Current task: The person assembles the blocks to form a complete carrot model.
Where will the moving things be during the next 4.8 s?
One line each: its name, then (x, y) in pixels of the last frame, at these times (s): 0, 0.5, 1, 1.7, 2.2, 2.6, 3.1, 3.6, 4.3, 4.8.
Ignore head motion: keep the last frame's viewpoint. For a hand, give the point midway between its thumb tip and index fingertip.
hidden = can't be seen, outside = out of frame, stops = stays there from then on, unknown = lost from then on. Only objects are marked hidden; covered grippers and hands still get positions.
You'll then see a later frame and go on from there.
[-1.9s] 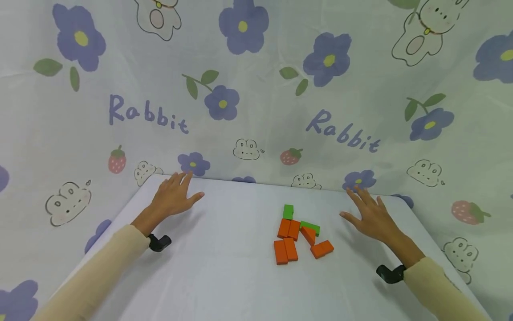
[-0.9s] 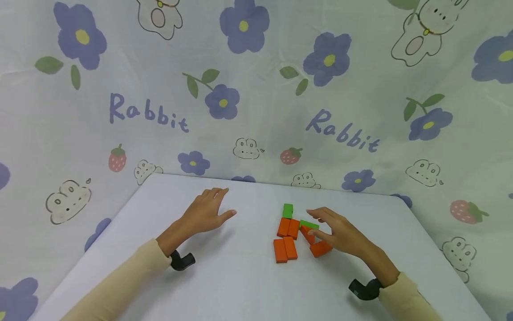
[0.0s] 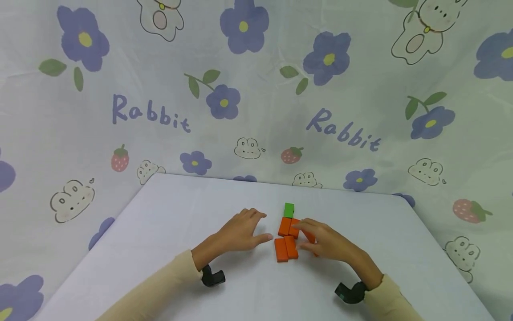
orange rectangular block: (281, 250) (281, 250) (280, 248) (268, 238) (247, 222) (235, 218) (231, 222) stops
left hand: (265, 229) (278, 252) (276, 253) (264, 243) (243, 226) (231, 221) (226, 226) stops
right hand: (290, 241) (291, 239) (290, 240) (289, 242) (286, 248) (286, 253) stops

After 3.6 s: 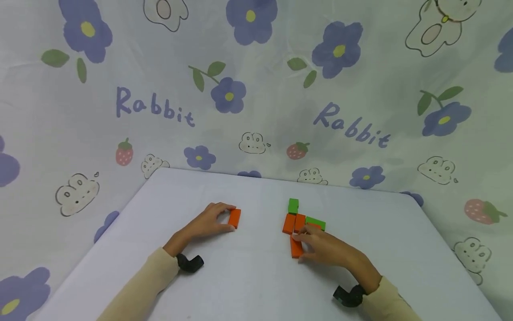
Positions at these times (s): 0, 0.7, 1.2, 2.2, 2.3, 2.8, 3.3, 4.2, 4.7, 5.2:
orange rectangular block: (297, 247) (297, 247) (296, 248) (261, 214) (257, 214) (248, 217) stops
right hand: (292, 253) (292, 253) (291, 253) (257, 217) (252, 216) (243, 219) (240, 221) (240, 222) (243, 218) (286, 222)

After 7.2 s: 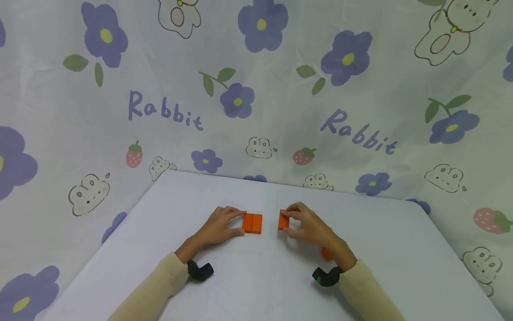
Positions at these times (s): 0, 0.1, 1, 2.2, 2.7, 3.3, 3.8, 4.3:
orange rectangular block: (284, 220) (280, 219) (269, 221) (266, 224) stops
right hand: (278, 224) (275, 222) (263, 223) (260, 227) (259, 228) (261, 231) (262, 231) (278, 216)

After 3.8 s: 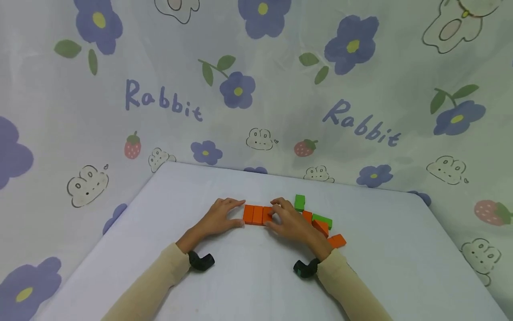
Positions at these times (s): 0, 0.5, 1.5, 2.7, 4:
small orange square block: (341, 240) (341, 240) (341, 240) (343, 233) (278, 217)
right hand: (263, 223) (279, 208) (339, 240) (341, 238) (274, 221)

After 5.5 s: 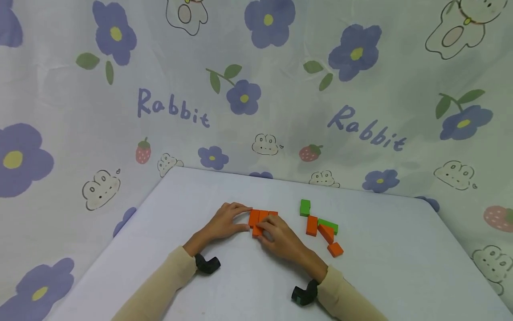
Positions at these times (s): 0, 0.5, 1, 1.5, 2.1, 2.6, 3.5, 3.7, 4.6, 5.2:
small orange square block: (335, 250) (335, 250) (335, 250) (335, 250) (335, 250) (335, 250) (335, 250) (335, 249) (339, 246) (311, 239)
right hand: (252, 234) (251, 236) (252, 236) (250, 237) (259, 234) (302, 237) (334, 251) (331, 252) (336, 253) (309, 244)

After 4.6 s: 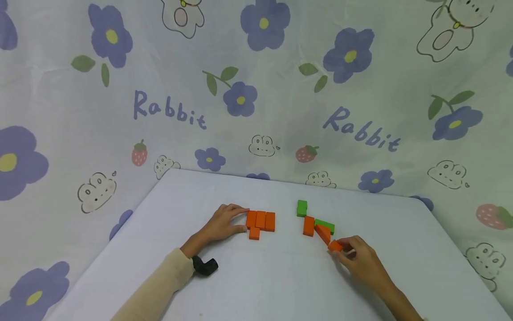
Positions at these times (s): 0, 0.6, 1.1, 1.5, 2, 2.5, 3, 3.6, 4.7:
small orange square block: (336, 246) (308, 239) (281, 227) (268, 228) (267, 231) stops
right hand: (332, 253) (306, 244) (277, 232) (264, 231) (261, 235) (259, 236) (258, 236) (258, 236) (300, 231)

